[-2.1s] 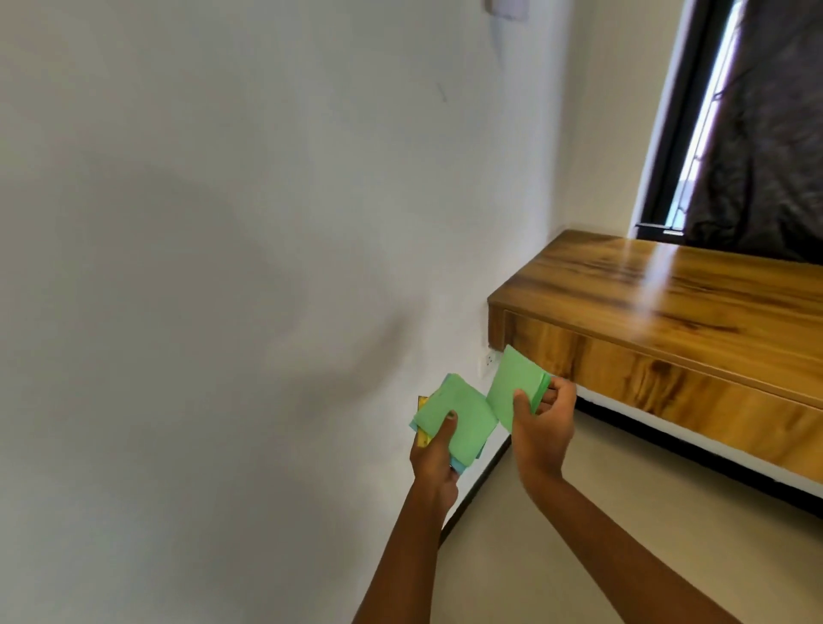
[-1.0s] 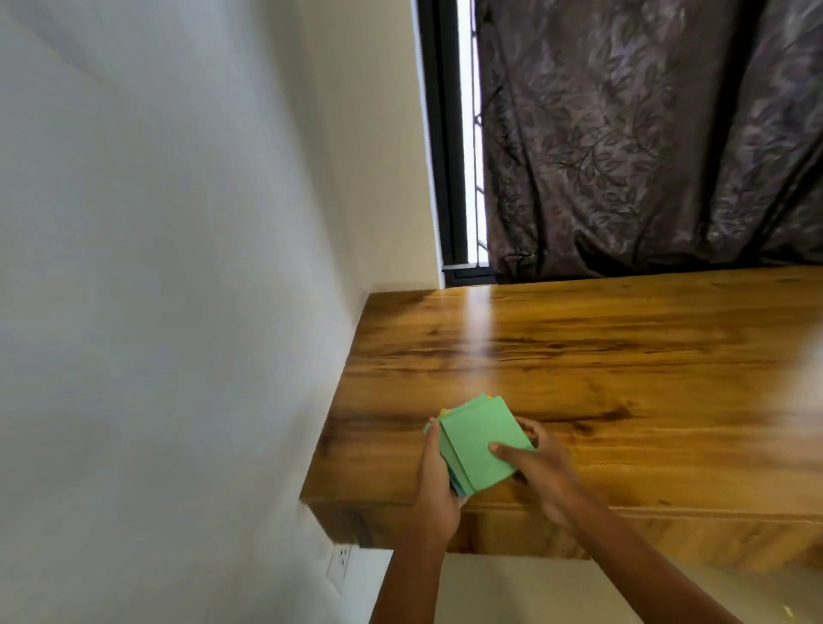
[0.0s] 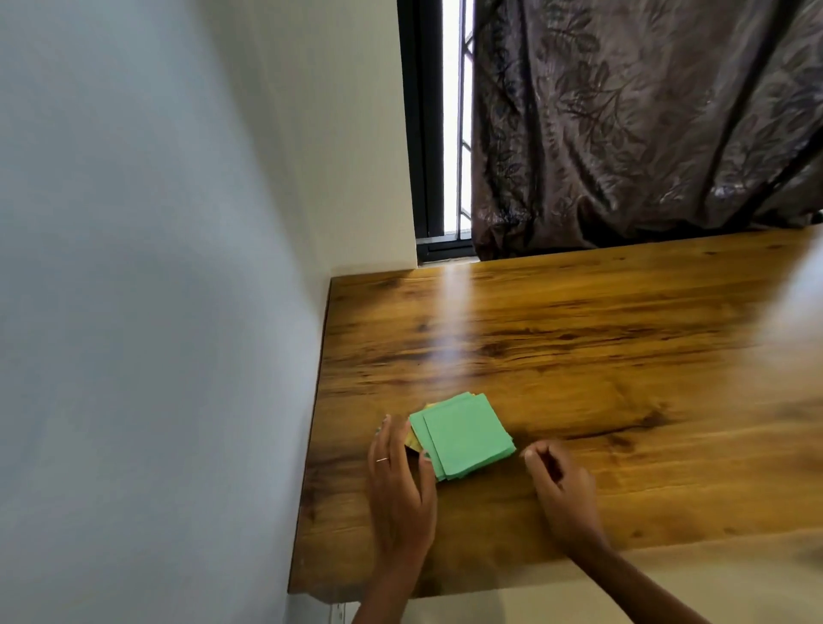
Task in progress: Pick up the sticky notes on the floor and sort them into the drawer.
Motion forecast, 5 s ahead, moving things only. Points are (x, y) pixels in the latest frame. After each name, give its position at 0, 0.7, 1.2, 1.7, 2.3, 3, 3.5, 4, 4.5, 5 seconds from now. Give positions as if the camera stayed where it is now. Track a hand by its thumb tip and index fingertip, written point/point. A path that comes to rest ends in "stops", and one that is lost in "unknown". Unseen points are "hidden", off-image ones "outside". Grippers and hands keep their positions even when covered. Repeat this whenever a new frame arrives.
green sticky note pad: (468, 434) (468, 434) (468, 434) (468, 434) (468, 434) (459, 426) (401, 502) (409, 508) (407, 509) hidden
green sticky note pad: (426, 444) (426, 444) (426, 444) (426, 444) (426, 444) (426, 444) (426, 444) (443, 435) (420, 448) (389, 505)
blue sticky notes: (418, 536) outside stops
wooden desk drawer: (553, 573) (597, 554) (605, 573) outside (572, 605) stops
left hand: (425, 454)/(406, 419) (469, 531)/(426, 510) (500, 572)/(451, 526) outside outside (391, 492)/(409, 480) (382, 500)/(404, 497) (385, 505)/(393, 495) (384, 504)/(398, 492) (374, 500)/(404, 494)
right hand: (524, 450)/(521, 455) (604, 587)/(601, 576) outside/(636, 582) outside (558, 580)/(542, 580) (447, 464)/(437, 431) (383, 567)/(365, 536) (430, 478)/(435, 426) (427, 466)/(422, 443) (374, 566)/(372, 537)

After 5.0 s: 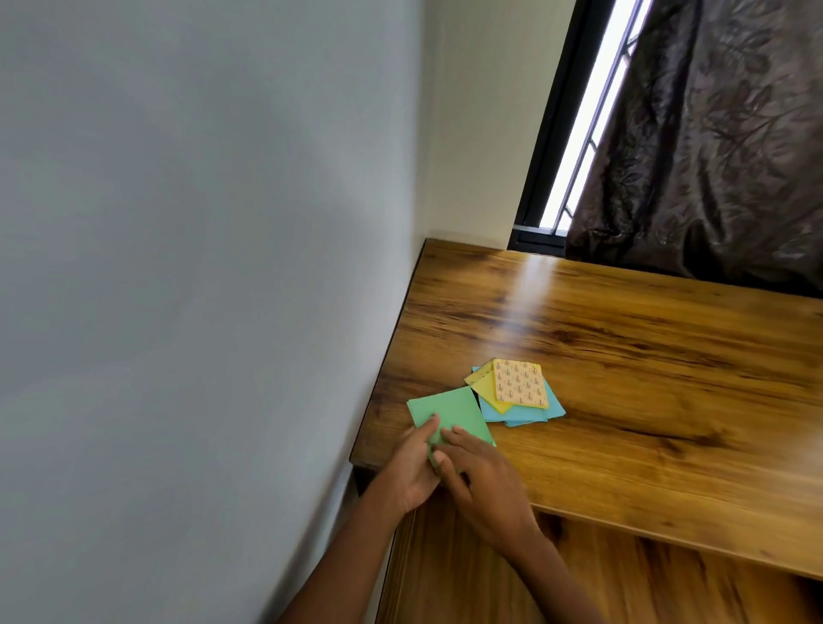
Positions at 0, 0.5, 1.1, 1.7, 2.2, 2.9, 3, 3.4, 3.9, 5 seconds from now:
green sticky note pad: (451, 419) (456, 429) (455, 428) (455, 428) (456, 428) (433, 445) (438, 455) (442, 453) (440, 456) hidden
blue sticky notes: (527, 410) (527, 410) (527, 410) (531, 381) (544, 370) (476, 398) (475, 405) (478, 406) (470, 402) hidden
blue sticky notes: (519, 422) (519, 422) (519, 422) (519, 422) (519, 422) (519, 422) (519, 422) (542, 370) (501, 357) (513, 409)
yellow pad with patterned backing: (519, 382) (519, 368) (556, 370) (621, 406) stops
yellow sticky notes with writing: (486, 386) (485, 381) (554, 379) (598, 424) stops
left hand: (437, 415)/(460, 421) (446, 420)/(452, 419) (445, 418)/(455, 413) (444, 418)/(456, 414) (444, 420)/(452, 416) (445, 417)/(456, 415) (448, 419)/(452, 412) (448, 418)/(452, 412) (448, 415)/(456, 409) (479, 385)/(485, 393)
right hand: (434, 454)/(430, 440) (478, 391)/(501, 365) (567, 391)/(566, 369) (504, 420)/(511, 383) (502, 397)/(502, 376) (439, 443)/(441, 436) (484, 409)/(483, 399) (519, 401)/(521, 393) (500, 398)/(501, 392) (508, 407)/(510, 399)

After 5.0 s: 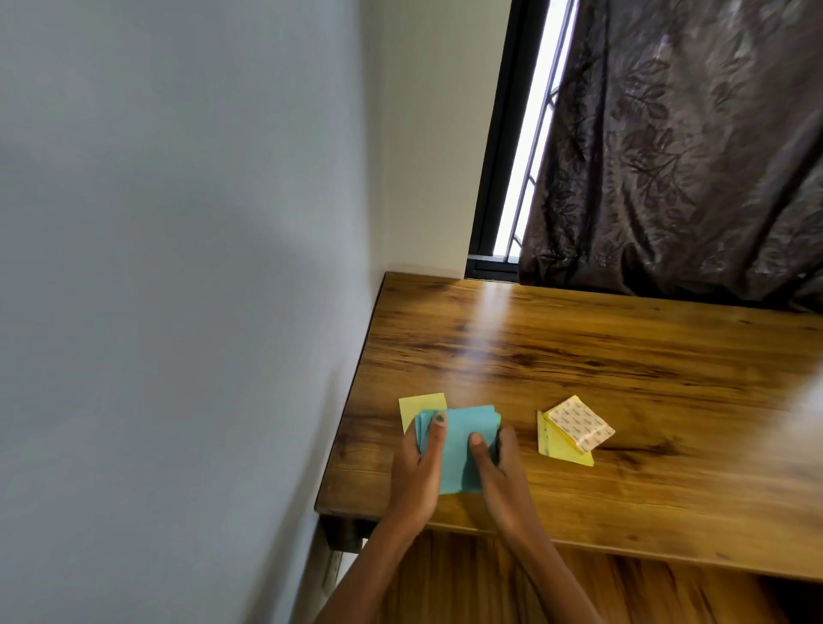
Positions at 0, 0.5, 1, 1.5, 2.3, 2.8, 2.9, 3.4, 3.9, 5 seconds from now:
blue sticky notes: (458, 448) (464, 453) (467, 457) (522, 521) outside outside outside outside outside outside
yellow pad with patterned backing: (580, 423) (580, 423) (580, 423) (580, 423) (580, 423) (580, 423) (580, 423) (580, 423) (580, 423) (537, 394)
left hand: (440, 418)/(447, 425) (443, 431)/(449, 425) (449, 458)/(438, 431) (472, 498)/(464, 472) (423, 493)/(421, 467) (423, 494)/(421, 465) (423, 492)/(421, 465) (424, 493)/(421, 466) (426, 495)/(424, 463) (460, 449)/(492, 465)
right hand: (471, 437)/(472, 429) (466, 446)/(473, 432) (487, 428)/(470, 432) (509, 487)/(508, 477) outside outside/(460, 623) outside outside/(426, 612) (459, 568)/(446, 546) (570, 423)/(563, 398)

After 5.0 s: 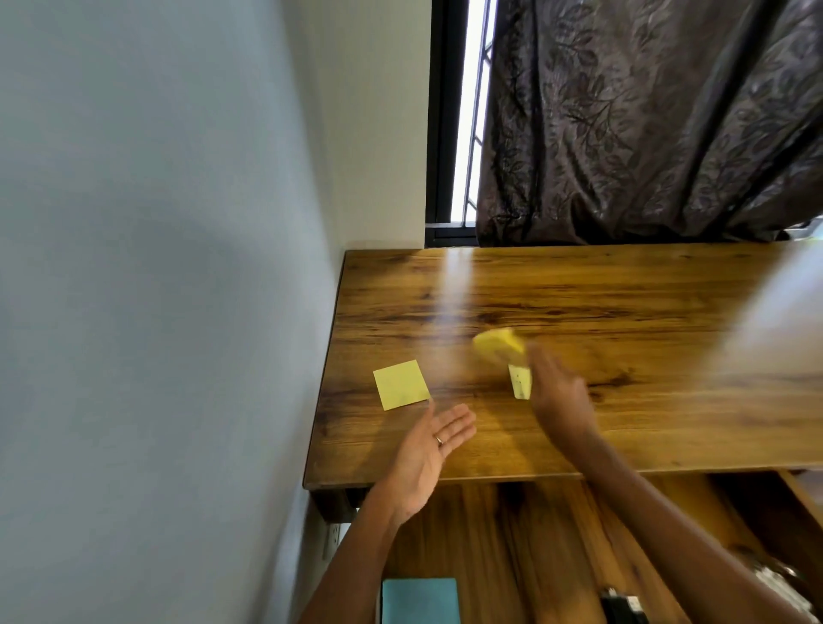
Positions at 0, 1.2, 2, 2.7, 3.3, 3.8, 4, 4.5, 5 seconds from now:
yellow pad with patterned backing: (500, 345) (438, 449) (434, 473) hidden hidden hidden hidden hidden hidden
yellow sticky notes with writing: (519, 382) (503, 374) (440, 452) (438, 468) (442, 473) (446, 478) (452, 478) (452, 458) (453, 438)
plain yellow sticky note: (401, 385) (401, 385) (401, 385) (399, 373) (438, 420) (442, 438) (445, 436) (450, 426) (451, 424)
left hand: (434, 407)/(467, 417) (410, 420)/(436, 414) (434, 439)/(432, 412) (432, 438)/(443, 420) (427, 430)/(426, 410) (436, 436)/(427, 413) (439, 435)/(432, 409) (451, 437)/(449, 407) (443, 421)/(438, 410)
right hand: (533, 367)/(524, 345) (520, 397)/(512, 382) (419, 385)/(417, 376) (386, 387)/(384, 389) (419, 451)/(420, 439) (449, 436)/(457, 412) (456, 440)/(474, 421) (458, 432)/(455, 412) (457, 409)/(455, 411)

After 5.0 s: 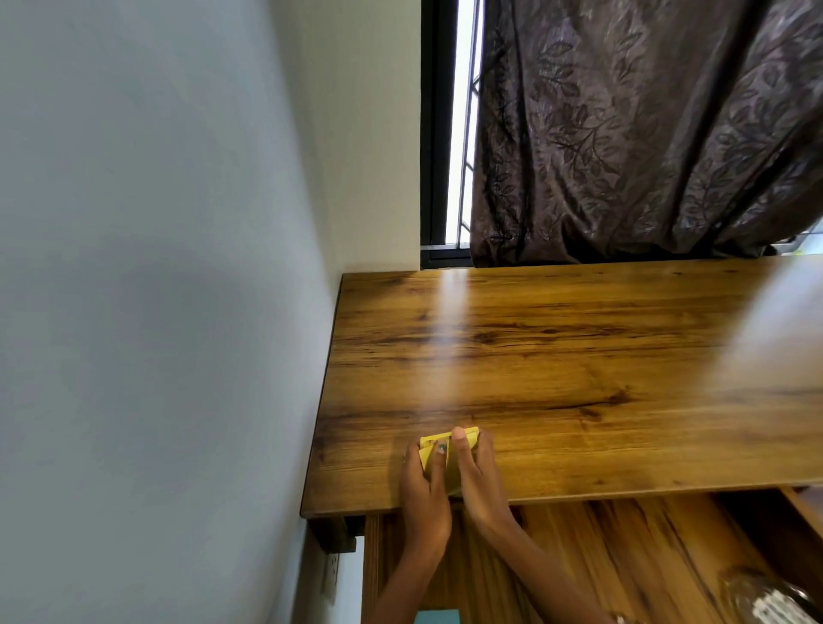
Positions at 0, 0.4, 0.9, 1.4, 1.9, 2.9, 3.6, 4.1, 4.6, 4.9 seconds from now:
yellow sticky notes with writing: (451, 461) (451, 445) (490, 545) outside outside outside hidden hidden hidden hidden
plain yellow sticky note: (449, 446) (454, 460) (502, 512) (527, 607) outside outside outside outside stops
left hand: (441, 444)/(436, 433) (446, 460)/(436, 441) (497, 503)/(498, 482) (458, 568)/(462, 553) (450, 595)/(451, 588) (446, 601)/(452, 581) (414, 603)/(437, 604) (418, 600)/(439, 588) (451, 600)/(451, 592) (515, 529)/(520, 530)
right hand: (455, 432)/(452, 433) (458, 454)/(455, 447) (502, 524)/(496, 488) outside/(540, 581) outside/(514, 592) outside/(462, 601) outside/(448, 615) outside/(444, 592) outside outside/(494, 608)

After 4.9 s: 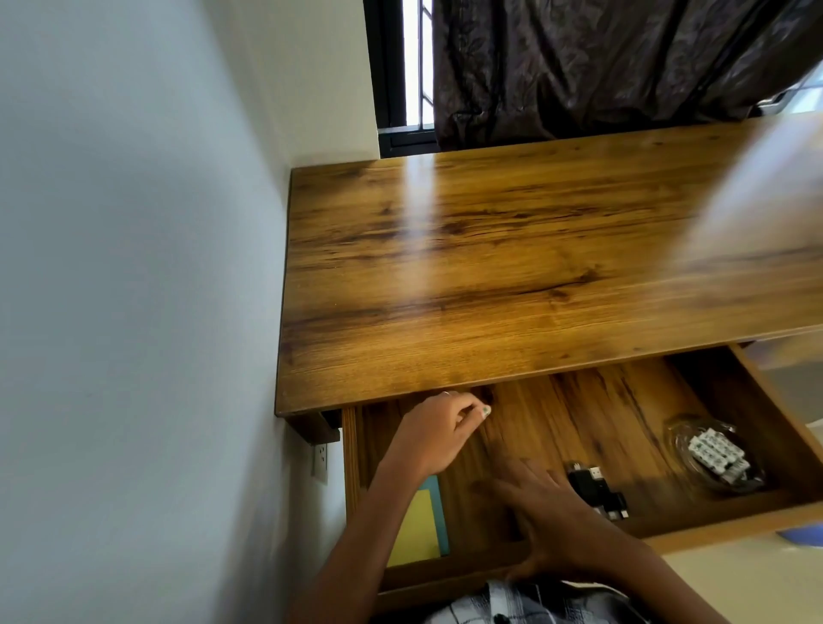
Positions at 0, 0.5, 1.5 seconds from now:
wooden desk drawer: (557, 468) (554, 458) (548, 390)
left hand: (485, 405)/(490, 405) (467, 383)/(454, 346) (435, 404)/(437, 350)
right hand: (497, 570)/(467, 471) (483, 561)/(478, 420) (459, 407)/(462, 363)

